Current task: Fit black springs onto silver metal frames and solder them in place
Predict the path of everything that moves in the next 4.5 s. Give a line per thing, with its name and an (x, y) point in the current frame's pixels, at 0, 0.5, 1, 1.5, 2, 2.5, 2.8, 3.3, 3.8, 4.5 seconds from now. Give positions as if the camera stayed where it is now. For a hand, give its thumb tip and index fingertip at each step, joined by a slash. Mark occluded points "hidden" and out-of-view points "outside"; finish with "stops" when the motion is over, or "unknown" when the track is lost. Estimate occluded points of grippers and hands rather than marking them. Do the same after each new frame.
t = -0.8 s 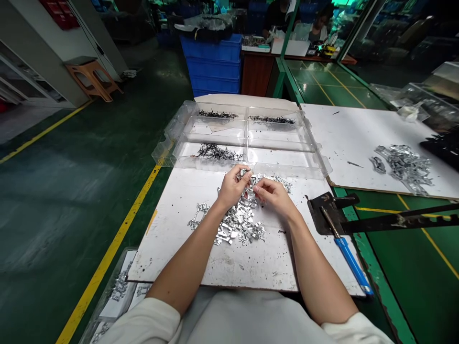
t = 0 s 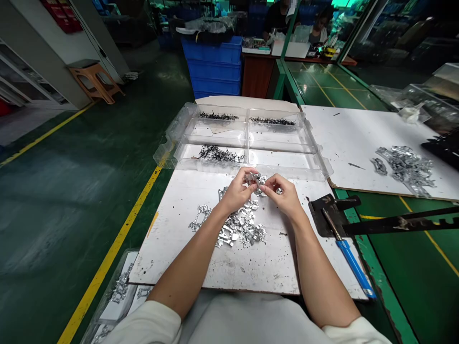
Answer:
silver metal frame: (254, 180) (258, 184) (259, 185) (260, 184) (265, 186) hidden hidden hidden hidden hidden
silver metal frame: hidden hidden hidden hidden hidden hidden (206, 189) (209, 166) (214, 164) (234, 177)
small black spring: hidden hidden hidden hidden hidden hidden hidden hidden (230, 152) (249, 168)
left hand: (259, 185)/(258, 174) (259, 190)/(261, 185) (259, 192)/(263, 188) (261, 191)/(263, 187) (249, 186)/(249, 175) (208, 193)/(208, 186) (207, 195)/(207, 191) (203, 158)/(211, 160) (215, 160)/(219, 165) (236, 165)/(237, 171)
right hand: (260, 188)/(266, 189) (259, 190)/(265, 191) (259, 191)/(270, 197) (259, 190)/(266, 195) (271, 180)/(281, 189) (258, 163)/(261, 168) (236, 156)/(235, 154) (227, 158)/(226, 156) (234, 153)/(233, 154) (258, 174)/(258, 173)

